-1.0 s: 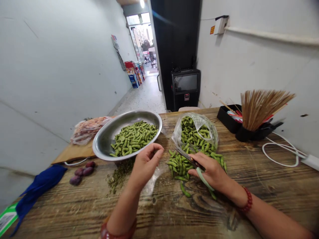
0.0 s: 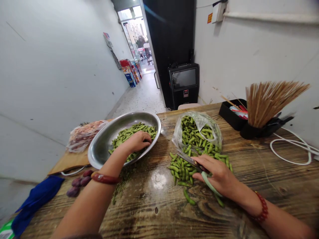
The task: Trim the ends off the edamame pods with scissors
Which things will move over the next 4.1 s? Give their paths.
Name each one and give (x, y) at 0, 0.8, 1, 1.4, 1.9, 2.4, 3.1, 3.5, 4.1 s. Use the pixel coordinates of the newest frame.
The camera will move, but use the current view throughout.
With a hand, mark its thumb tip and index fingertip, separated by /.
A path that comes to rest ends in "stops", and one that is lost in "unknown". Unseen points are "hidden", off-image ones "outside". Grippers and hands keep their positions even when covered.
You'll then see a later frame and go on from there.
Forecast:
scissors with pale green handles: (197, 166) (198, 166) (198, 166) (198, 167) (197, 167) (197, 166) (204, 162) (200, 161) (199, 165)
left hand: (150, 143)/(153, 146) (142, 128)/(143, 130) unknown

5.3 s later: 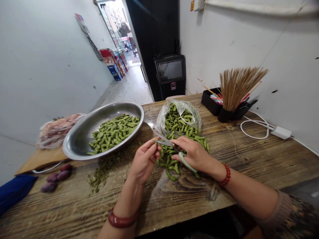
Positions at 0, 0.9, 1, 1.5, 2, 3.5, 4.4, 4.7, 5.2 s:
green edamame pod: (157, 144) (156, 150) (155, 150) (155, 150) (155, 150) (160, 145) (159, 150) (149, 147) hidden
left hand: (158, 145)/(160, 140) (164, 149)/(165, 147) (163, 149)/(164, 147) (164, 150)/(166, 149) (164, 149)/(166, 148) (163, 148)/(162, 146) (166, 151)/(165, 150) (153, 145)/(153, 140) (164, 154)/(161, 153)
right hand: (174, 158)/(169, 142) (173, 163)/(168, 144) (172, 164)/(168, 145) (173, 165)/(167, 146) (174, 161)/(169, 148) (173, 157)/(171, 140) (172, 163)/(167, 148) (174, 156)/(172, 142) (173, 158)/(171, 143)

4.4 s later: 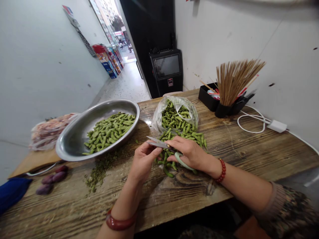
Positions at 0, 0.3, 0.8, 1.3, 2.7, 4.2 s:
scissors with pale green handles: (171, 148) (175, 142) (174, 144) (173, 143) (172, 148) (174, 145)
green edamame pod: (155, 148) (145, 146) hidden hidden hidden hidden
green edamame pod: hidden hidden (156, 151) (155, 145) (156, 147) (143, 143)
left hand: (162, 149)/(161, 148) (148, 143)/(149, 139) (161, 152)/(158, 151) (155, 144)/(158, 141) (159, 147)/(157, 146) (143, 141)/(143, 139)
right hand: (169, 161)/(163, 146) (170, 154)/(168, 139) (169, 156)/(167, 141) (170, 155)/(167, 140) (169, 160)/(166, 148) (169, 156)/(167, 142)

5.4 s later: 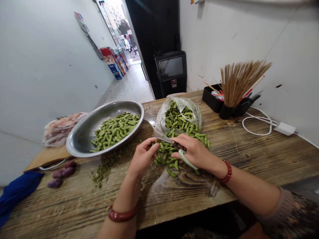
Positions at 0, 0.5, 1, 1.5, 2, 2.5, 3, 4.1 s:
green edamame pod: (156, 143) (155, 147) (157, 148) (156, 149) (155, 147) (150, 146) (155, 145) hidden
left hand: (161, 144)/(161, 142) (164, 147)/(163, 145) (168, 149)/(167, 148) (168, 149)/(165, 148) (164, 147)/(161, 146) (155, 141)/(153, 142) (159, 142)/(156, 146) (162, 156)/(160, 157)
right hand: (174, 156)/(170, 141) (173, 161)/(167, 143) (172, 162)/(167, 144) (172, 163)/(167, 145) (172, 160)/(169, 145) (172, 160)/(169, 140) (171, 159)/(169, 142) (173, 155)/(171, 141)

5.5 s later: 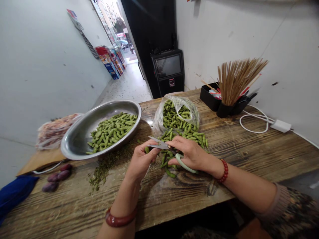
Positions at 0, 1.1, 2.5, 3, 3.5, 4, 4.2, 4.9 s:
scissors with pale green handles: (171, 148) (173, 145) (178, 140) (177, 140) (176, 139) (177, 138) (178, 137) (172, 147)
green edamame pod: (147, 150) (143, 147) (99, 118) hidden hidden hidden hidden hidden
green edamame pod: hidden hidden hidden hidden hidden (156, 141) (157, 140) (153, 149)
left hand: (161, 148)/(161, 148) (155, 145)/(151, 142) (109, 115)/(111, 116) (149, 148)/(151, 149) (151, 153)/(151, 153) (159, 142)/(155, 141) (161, 142)/(160, 136) (164, 148)/(164, 147)
right hand: (170, 164)/(165, 146) (169, 160)/(166, 141) (172, 151)/(171, 137) (172, 150)/(171, 137) (172, 150)/(171, 137) (171, 148)/(171, 135) (172, 147)/(171, 134) (171, 164)/(165, 144)

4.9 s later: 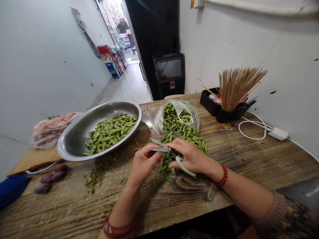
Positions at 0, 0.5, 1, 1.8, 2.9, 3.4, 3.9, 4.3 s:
scissors with pale green handles: (172, 151) (174, 147) (173, 148) (172, 151) (176, 145) (177, 144) (174, 149) (172, 152)
green edamame pod: hidden hidden hidden hidden (160, 155) (150, 151) (153, 149) (153, 153)
left hand: (165, 152)/(164, 151) (162, 151)/(161, 150) (158, 148)/(158, 145) (161, 151)/(160, 148) (162, 157)/(165, 155) (159, 152)/(158, 152) (158, 151)/(158, 147) (161, 153)/(161, 151)
right hand: (170, 168)/(165, 147) (171, 158)/(169, 146) (171, 162)/(167, 142) (170, 168)/(166, 147) (171, 156)/(170, 143) (172, 154)/(170, 141) (171, 163)/(166, 145) (170, 168)/(165, 148)

